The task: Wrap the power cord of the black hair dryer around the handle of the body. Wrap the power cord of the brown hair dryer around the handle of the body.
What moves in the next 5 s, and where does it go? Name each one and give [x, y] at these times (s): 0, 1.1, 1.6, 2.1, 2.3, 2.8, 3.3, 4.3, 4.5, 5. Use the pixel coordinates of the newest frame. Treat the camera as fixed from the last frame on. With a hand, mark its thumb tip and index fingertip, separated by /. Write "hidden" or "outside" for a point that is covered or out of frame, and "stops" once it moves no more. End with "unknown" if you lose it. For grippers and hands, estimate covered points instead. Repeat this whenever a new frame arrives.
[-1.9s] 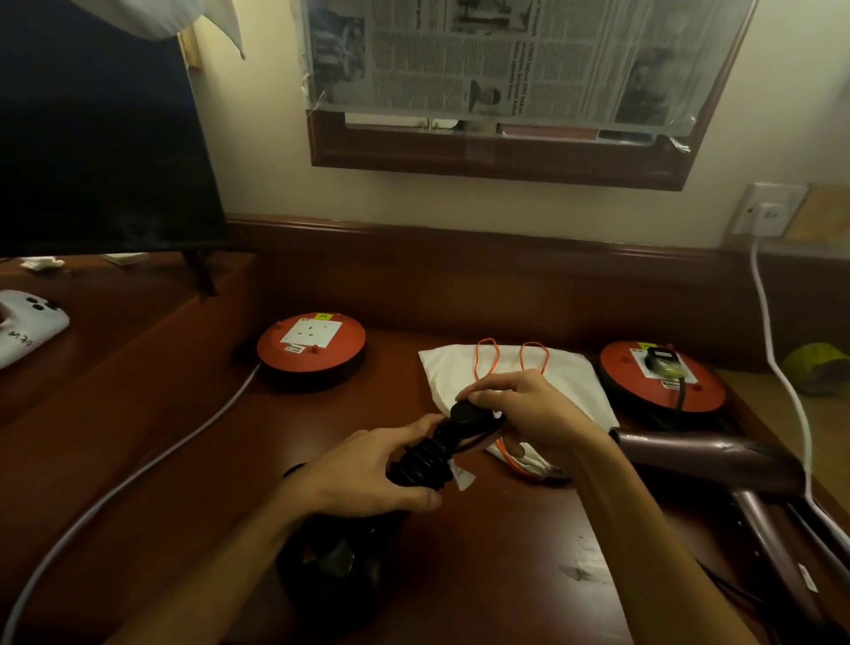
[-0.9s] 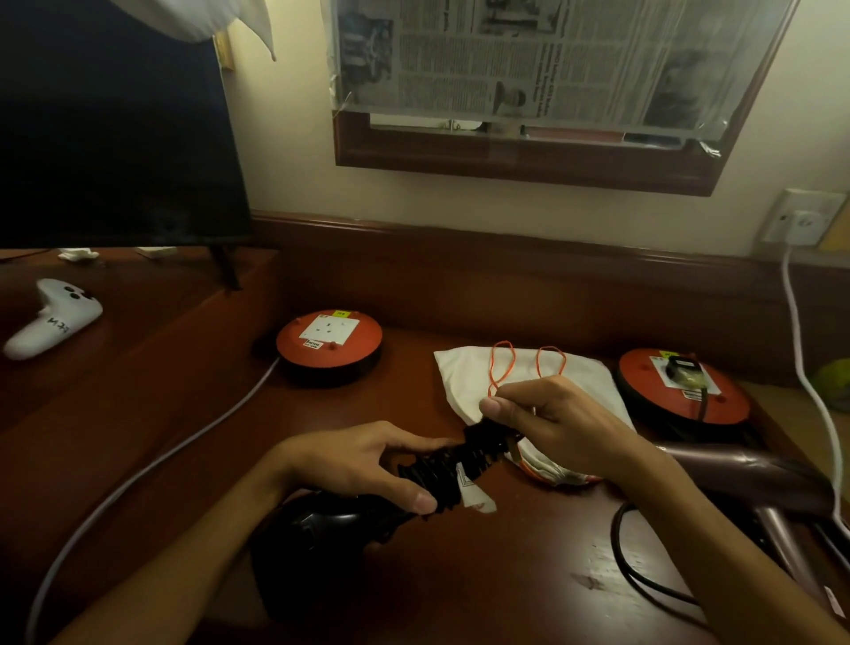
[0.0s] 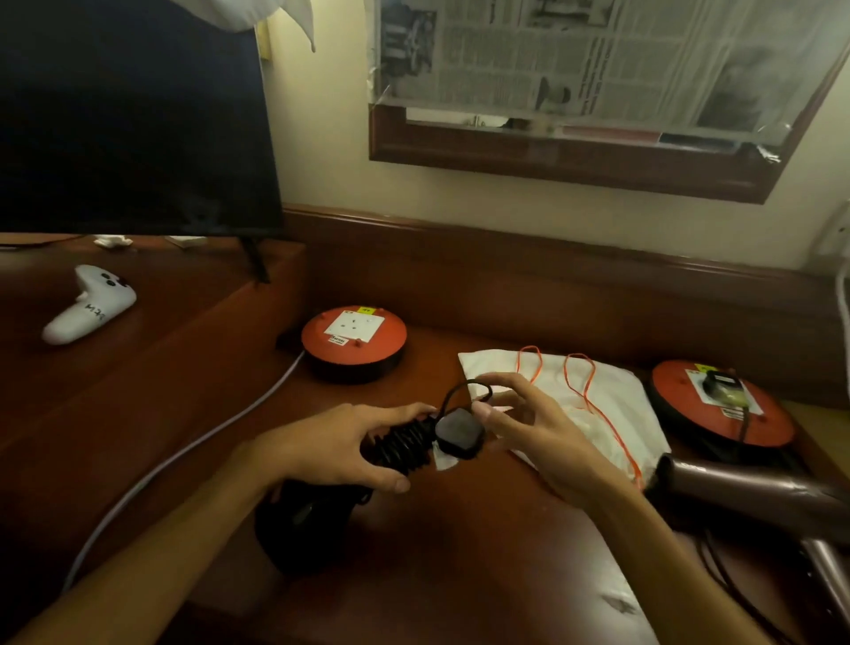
black hair dryer: [339, 489] [320, 439] [313, 431] stops
brown hair dryer: [790, 508] [790, 508] [790, 508] [777, 497] [752, 490] [782, 499] [782, 499] [782, 499] [782, 499] [817, 510]
left hand: [410, 487]/[438, 403] [356, 447]/[357, 385] [581, 532]/[591, 481] [749, 511]/[736, 460] [757, 482]/[734, 460] [756, 382]/[731, 368] [757, 398]/[731, 373] [718, 415]/[711, 376] [690, 407]/[672, 372] [760, 483]/[735, 452]
right hand: [478, 408]/[474, 382] [436, 417]/[441, 410] [585, 488]/[576, 490] [825, 530]/[819, 534] [802, 476]/[803, 479] [757, 376]/[768, 402] [735, 365]/[754, 390] [719, 364]/[743, 365] [730, 386]/[746, 386] [828, 553]/outside

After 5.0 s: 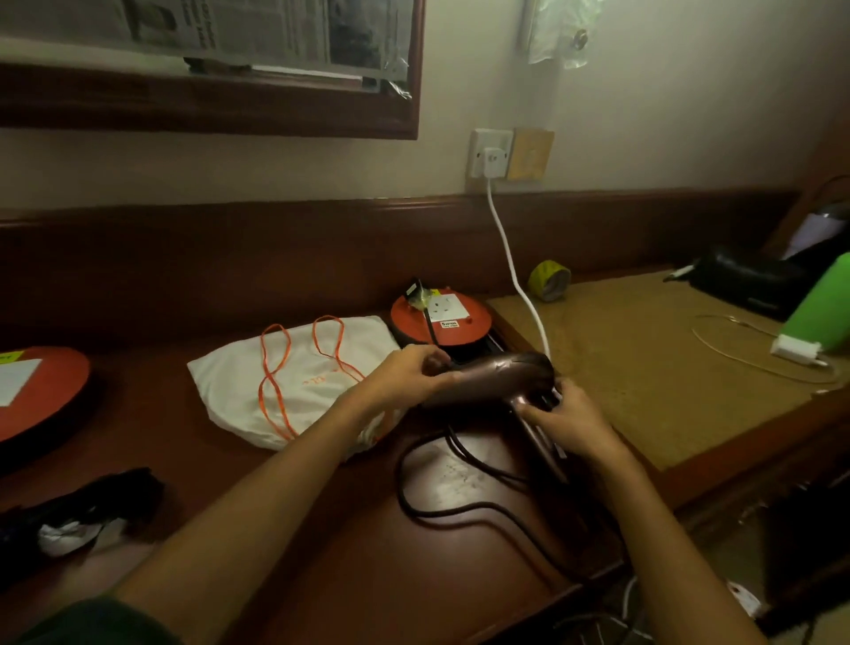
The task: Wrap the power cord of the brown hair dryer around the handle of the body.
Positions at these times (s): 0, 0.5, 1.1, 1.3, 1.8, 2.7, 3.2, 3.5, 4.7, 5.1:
brown hair dryer: [502, 378] [483, 351] [274, 397] [280, 416] [257, 470] [249, 480] [260, 456] [251, 435] [163, 409] [168, 434]
left hand: [463, 377]/[449, 358] [463, 404]/[455, 307] [297, 378]/[277, 342] [294, 406]/[256, 311] [243, 279]/[271, 319] [280, 351]/[296, 300] [337, 356]/[330, 293] [278, 360]/[279, 344] [158, 349]/[160, 337] [177, 369]/[194, 370]
right hand: [511, 407]/[540, 383] [496, 413]/[519, 386] [387, 305]/[379, 316] [319, 279]/[309, 289] [305, 300]/[317, 310] [246, 430]/[277, 396] [264, 388]/[264, 363] [265, 353]/[282, 347] [243, 404]/[267, 426] [238, 432]/[248, 453]

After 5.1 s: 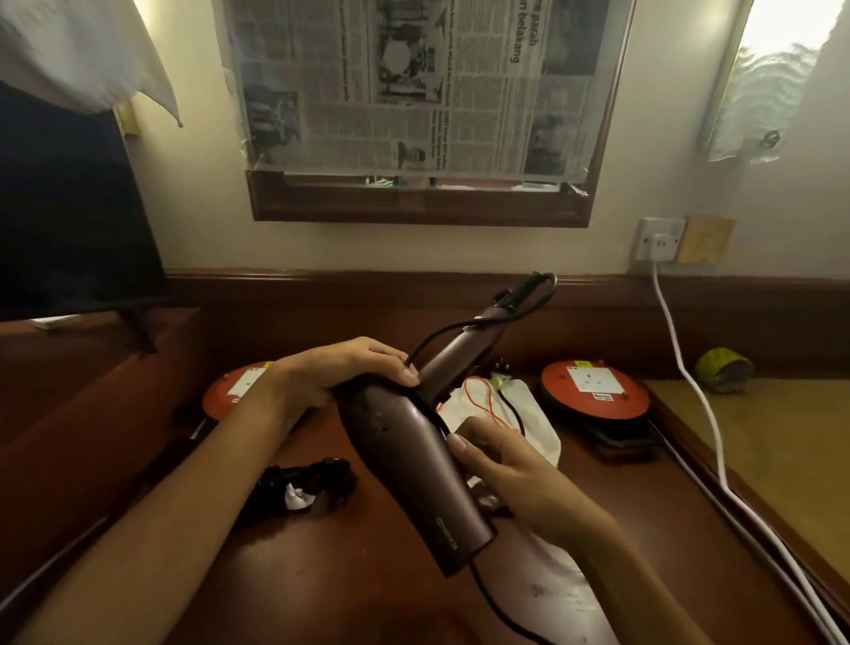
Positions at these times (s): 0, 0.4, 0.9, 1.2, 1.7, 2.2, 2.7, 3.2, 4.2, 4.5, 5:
brown hair dryer: [398, 432] [392, 430] [425, 467] [429, 465] [417, 476] [355, 512] [370, 525] [362, 492] [352, 489] [355, 503] [377, 571]
left hand: [418, 386]/[418, 390] [402, 373]/[405, 385] [446, 407]/[445, 422] [471, 413]/[460, 422] [458, 442]/[473, 419] [408, 504]/[437, 490] [438, 527]/[427, 493] [411, 477]/[432, 471] [415, 479]/[420, 462] [420, 489]/[445, 465] [459, 575]/[461, 546]
right hand: [448, 441]/[448, 461] [487, 490]/[502, 515] [451, 446]/[452, 426] [454, 430]/[454, 436] [463, 433]/[459, 434] [493, 529]/[524, 539] [472, 431]/[486, 456] [446, 532]/[445, 586] [456, 449]/[448, 467] [464, 501]/[469, 524] [490, 497]/[497, 501]

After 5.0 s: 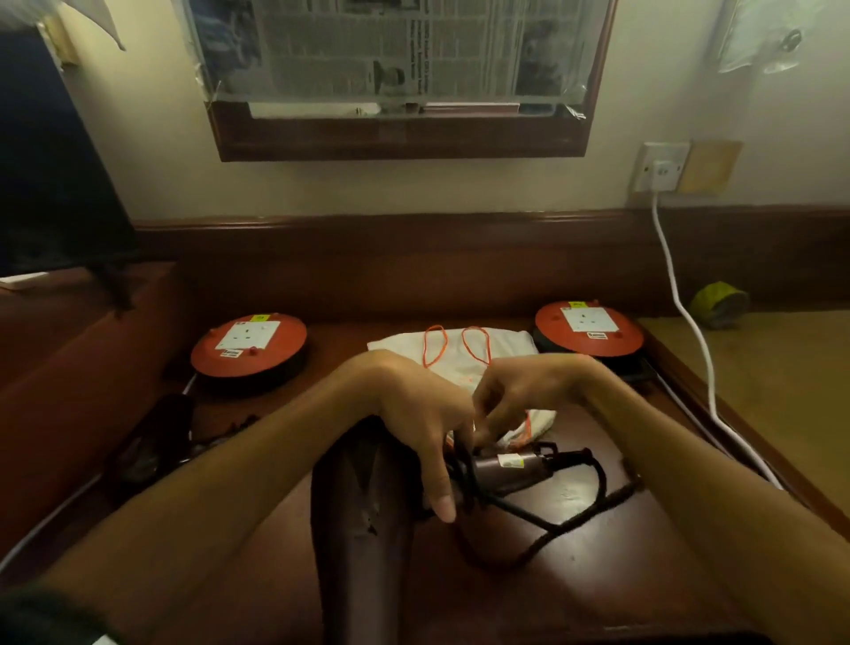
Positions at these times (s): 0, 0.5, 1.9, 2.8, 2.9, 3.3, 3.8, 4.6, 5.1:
brown hair dryer: [369, 505] [349, 440] [370, 465] [362, 454] [357, 475] [342, 422] [333, 425] [374, 428] [384, 470]
left hand: [450, 506]/[452, 480] [422, 432]/[447, 399] [450, 453]/[444, 423] [436, 433]/[488, 404] [446, 463]/[475, 430] [405, 382]/[452, 328] [392, 404]/[471, 343] [420, 380]/[457, 303] [423, 411]/[456, 318]
right hand: [481, 433]/[488, 437] [483, 427]/[465, 417] [469, 376]/[493, 378] unknown

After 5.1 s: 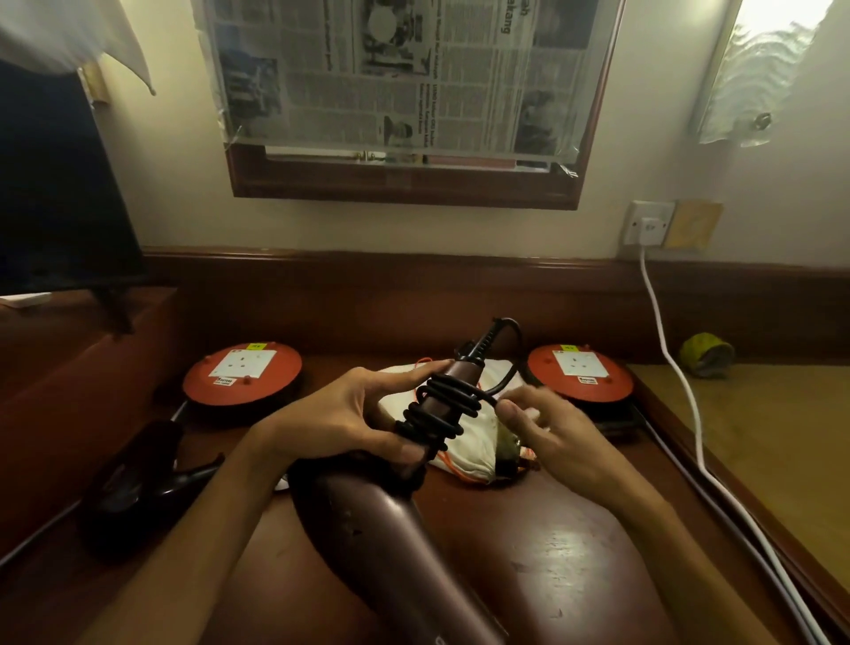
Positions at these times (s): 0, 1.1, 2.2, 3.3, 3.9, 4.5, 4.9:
brown hair dryer: [372, 512] [422, 550] [430, 565] [461, 576] [455, 555] [564, 500] [574, 509]
left hand: [414, 452]/[451, 360] [456, 500]/[486, 403] [478, 499]/[471, 393] [504, 506]/[502, 413] [487, 510]/[514, 430] [606, 482]/[605, 467] [626, 495]/[620, 470]
right hand: [498, 407]/[489, 412] [530, 384]/[507, 354] [535, 367]/[527, 354] [574, 361]/[535, 368] [612, 363]/[570, 371] [598, 491]/[600, 484] [616, 518]/[634, 515]

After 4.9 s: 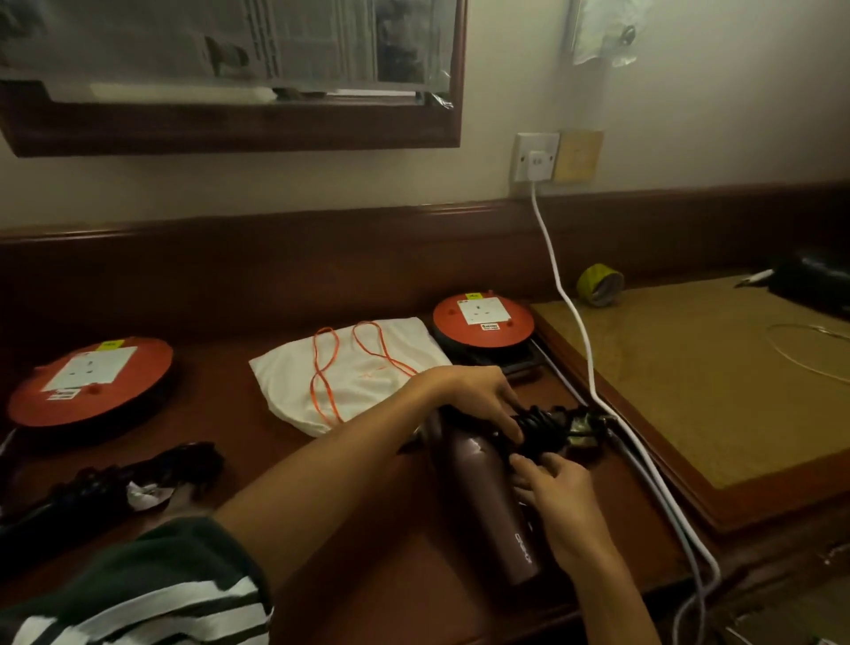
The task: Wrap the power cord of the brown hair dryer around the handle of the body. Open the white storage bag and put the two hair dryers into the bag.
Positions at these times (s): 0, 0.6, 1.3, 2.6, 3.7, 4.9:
brown hair dryer: [475, 459] [476, 455] [540, 392] stops
white drawstring bag: [348, 372] [348, 372] [344, 373] [327, 367] [331, 367] [338, 363]
left hand: [521, 436]/[519, 411] [477, 454]/[445, 381] [437, 383]/[439, 366] [312, 432]/[307, 421] [310, 436]/[303, 418] [262, 417]/[261, 401]
right hand: [512, 461]/[533, 452] [525, 460]/[517, 414] [551, 448]/[595, 431] [333, 430]/[338, 425] [337, 425]/[353, 415] [374, 398]/[384, 394]

